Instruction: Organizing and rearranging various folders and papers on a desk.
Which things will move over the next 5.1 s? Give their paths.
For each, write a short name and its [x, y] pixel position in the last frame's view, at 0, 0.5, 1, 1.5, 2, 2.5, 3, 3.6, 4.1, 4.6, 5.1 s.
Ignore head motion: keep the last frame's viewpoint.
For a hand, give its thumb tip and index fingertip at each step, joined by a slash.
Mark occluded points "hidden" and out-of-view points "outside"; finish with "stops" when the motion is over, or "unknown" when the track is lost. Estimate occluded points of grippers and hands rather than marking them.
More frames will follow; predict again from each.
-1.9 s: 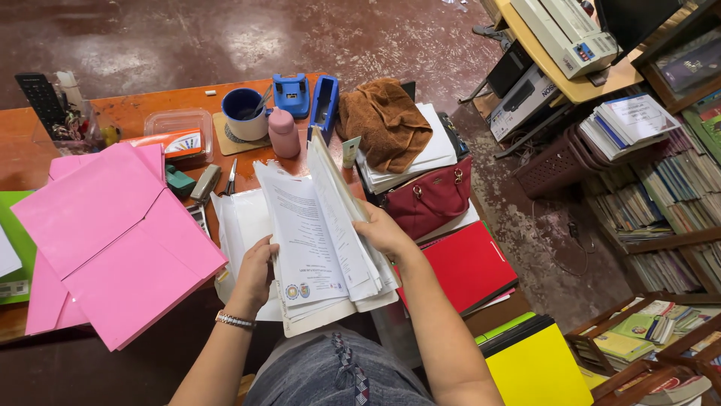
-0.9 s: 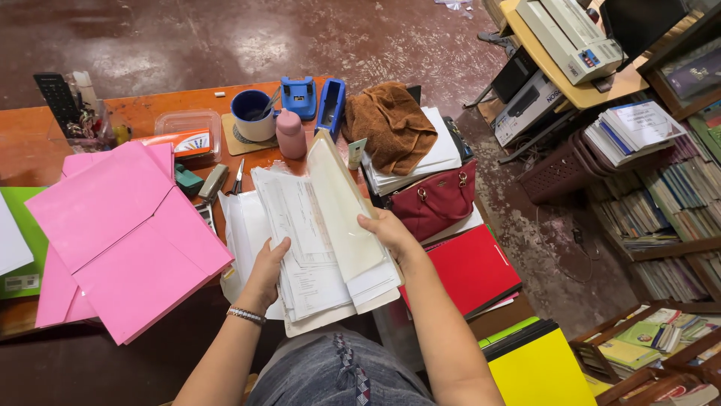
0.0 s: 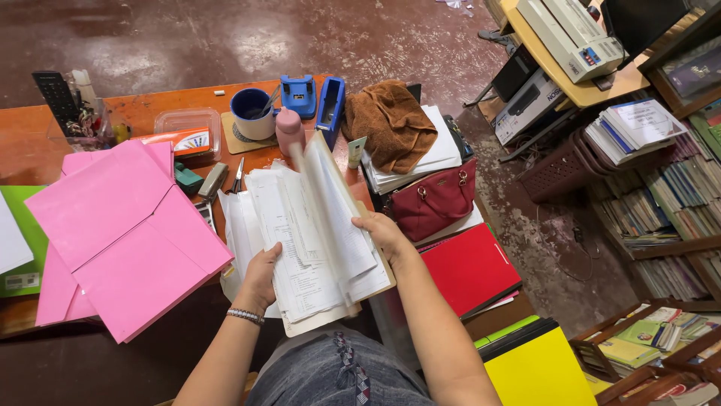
manila folder stack with papers: [315, 242] [313, 240] [310, 248] [310, 251] [291, 247] [282, 232] [291, 238] [292, 234] [282, 234] [273, 232] [280, 232]
manila folder with printed forms: hidden [356, 219] [349, 225] [368, 217] [367, 217] [342, 229] [342, 251] [323, 266] stops
cream laminating sheet: hidden hidden [298, 228] [307, 229] [299, 217] [289, 212] hidden hidden [323, 213] [328, 221] [344, 211]
left hand: [279, 243]/[293, 244] [264, 236]/[291, 241] [275, 244]/[288, 244] [276, 242]/[286, 244] [271, 230]/[278, 232] [275, 223]/[277, 223] [283, 229]/[282, 223] [306, 284]/[286, 217] [281, 276]/[284, 233] [268, 272]/[265, 238] [274, 268]/[267, 237]
right hand: [353, 221]/[346, 224] [366, 214]/[357, 215] [351, 219]/[338, 223] [383, 209]/[372, 213] [375, 210]/[367, 206] [349, 227]/[340, 223] [312, 224]/[321, 215] [293, 227]/[298, 209] [329, 227]/[326, 215] [352, 223]/[357, 215] [357, 221]/[358, 219]

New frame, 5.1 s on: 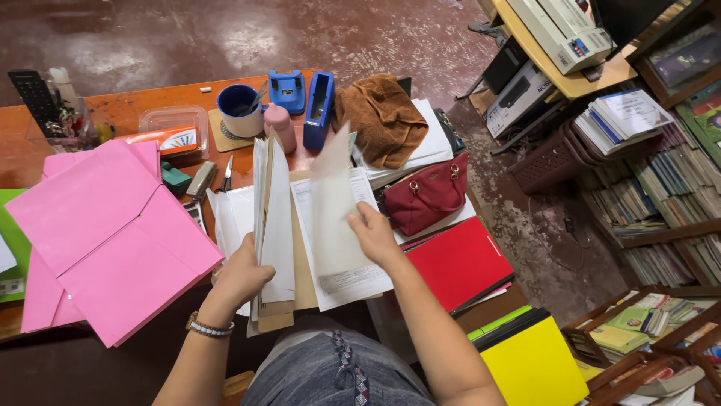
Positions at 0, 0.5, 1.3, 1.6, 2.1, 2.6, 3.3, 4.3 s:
manila folder stack with papers: [273, 231] [277, 229] [307, 232] [303, 232] [280, 230] [287, 232] [289, 229] [268, 227]
manila folder with printed forms: [327, 248] [327, 248] [327, 248] [327, 248] [334, 236] [333, 235] stops
cream laminating sheet: [336, 209] [358, 228] [445, 247] [441, 259] stops
left hand: [267, 268]/[259, 236] [276, 266]/[267, 235] [307, 260]/[301, 233] [302, 261]/[298, 233] [277, 270]/[270, 234] [286, 269]/[279, 236] [297, 303]/[292, 242] [270, 257]/[266, 264]
right hand: [349, 218]/[350, 216] [391, 242]/[389, 225] [450, 278]/[458, 268] [423, 258]/[431, 246] [349, 252]/[348, 236] [338, 247]/[351, 217] [292, 258]/[303, 207] [295, 242]/[280, 234]

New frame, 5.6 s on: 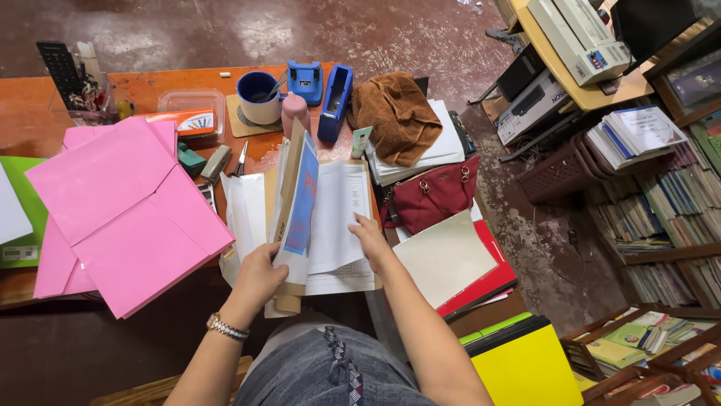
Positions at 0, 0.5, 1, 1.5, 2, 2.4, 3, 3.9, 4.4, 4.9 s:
manila folder stack with papers: [291, 214] [296, 221] [293, 220] [278, 230] [274, 235] [262, 236] [272, 232] [270, 239] [247, 214] [239, 213]
manila folder with printed forms: [341, 226] [341, 227] [343, 225] [343, 225] [334, 218] [347, 231] [340, 215] [392, 222] [368, 225] hidden
left hand: [283, 265]/[283, 245] [292, 260]/[297, 244] [282, 256]/[274, 229] [269, 241]/[285, 235] [251, 260]/[251, 239] [229, 263]/[227, 238] [252, 257]/[253, 236] [317, 277]/[319, 248] [227, 247]/[228, 197] [262, 247]/[234, 236]
right hand: [352, 227]/[352, 213] [356, 237]/[369, 213] [312, 239]/[321, 216] [304, 234]/[303, 217] [332, 231]/[322, 222] [362, 249]/[369, 241] [358, 236]/[362, 214] [423, 244]/[423, 222] [402, 238]/[399, 215] [275, 240]/[263, 240]

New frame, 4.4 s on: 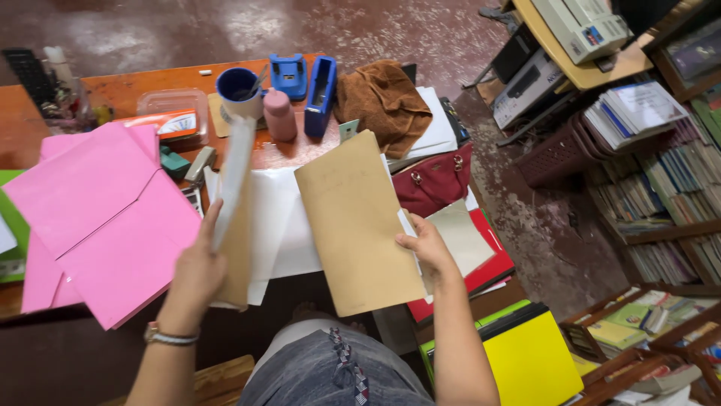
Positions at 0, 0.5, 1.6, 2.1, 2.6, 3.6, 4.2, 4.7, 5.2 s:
manila folder stack with papers: [234, 220] [226, 219] [186, 197] [215, 188] [256, 234] [268, 219] stops
manila folder with printed forms: [360, 226] hidden hidden hidden [319, 218] hidden [334, 210] stops
translucent plastic sheet: [282, 223] [282, 223] [300, 209] [333, 212] [394, 213] [360, 192] [424, 258] [434, 255] [452, 256]
white paper with highlighted lines: [276, 239] [276, 239] [286, 225] [315, 220] [361, 229] [316, 206] [409, 244] [389, 210] [364, 233]
left hand: [215, 256]/[214, 203] [251, 253]/[222, 243] [163, 234]/[160, 221] [197, 222]/[195, 213] [284, 277]/[283, 274] [319, 239]/[321, 222] [384, 273]/[401, 265] [352, 229]/[361, 210] [339, 239]/[338, 215]
right hand: [396, 238]/[393, 213] [266, 244]/[255, 244] [300, 251]/[302, 241] [355, 259]/[348, 250] [401, 238]/[386, 220] [372, 247]/[363, 241] [430, 277]/[431, 276] [423, 272]/[419, 269] [414, 213]/[378, 211]

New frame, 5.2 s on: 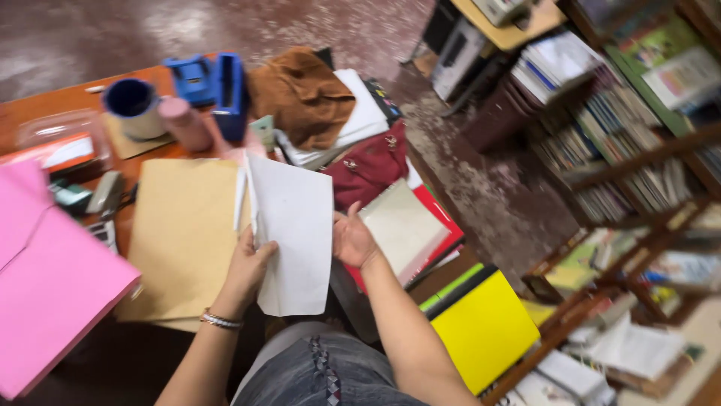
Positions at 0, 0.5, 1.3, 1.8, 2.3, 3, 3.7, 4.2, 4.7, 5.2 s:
white paper with highlighted lines: [291, 235] [219, 252] outside outside outside outside outside outside hidden outside
left hand: [275, 245]/[271, 219] [181, 303]/[184, 270] [0, 398]/[7, 377] outside [49, 342]/outside outside outside outside unknown
right hand: [351, 202]/[314, 207] [270, 228]/[250, 222] [91, 304]/[78, 298] [90, 320]/[65, 319] [14, 335]/outside outside outside outside outside outside

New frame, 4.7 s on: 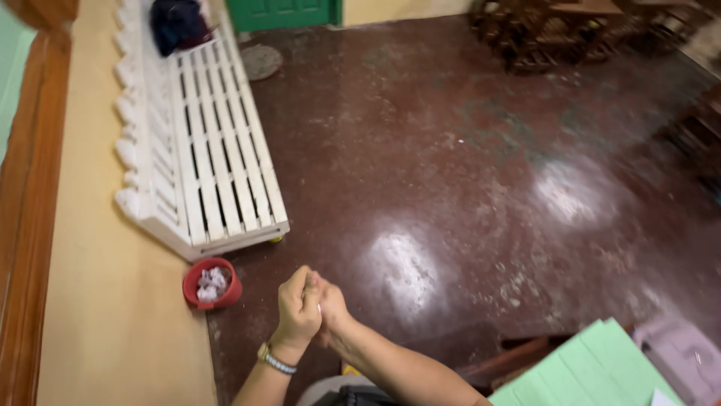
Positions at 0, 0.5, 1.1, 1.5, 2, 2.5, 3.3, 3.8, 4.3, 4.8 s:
white paper with highlighted lines: [319, 307] [298, 259] [171, 226] [167, 229] hidden hidden hidden hidden hidden hidden
left hand: [313, 273]/[311, 291] [292, 265]/[291, 247] [183, 251]/[169, 229] [226, 189]/[257, 203] [404, 262]/[414, 267] outside outside outside outside outside
right hand: [312, 275]/[302, 285] [314, 246]/[298, 256] [247, 233]/[246, 232] [291, 194]/[264, 191] [455, 284]/[438, 258] outside outside outside outside outside

